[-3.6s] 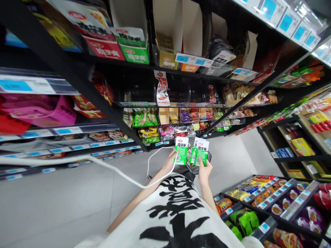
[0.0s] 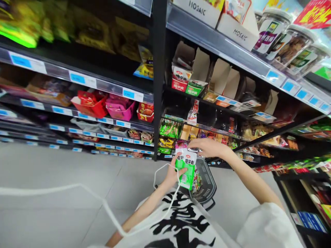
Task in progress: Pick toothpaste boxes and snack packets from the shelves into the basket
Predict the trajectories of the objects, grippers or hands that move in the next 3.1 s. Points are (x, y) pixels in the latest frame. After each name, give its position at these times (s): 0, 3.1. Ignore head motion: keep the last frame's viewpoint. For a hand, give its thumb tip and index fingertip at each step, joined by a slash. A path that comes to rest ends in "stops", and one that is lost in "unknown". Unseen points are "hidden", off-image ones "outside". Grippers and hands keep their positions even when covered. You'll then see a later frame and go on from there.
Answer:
green and white snack packets: (186, 167) (193, 158)
left hand: (187, 167)/(181, 153) (199, 167)/(192, 148)

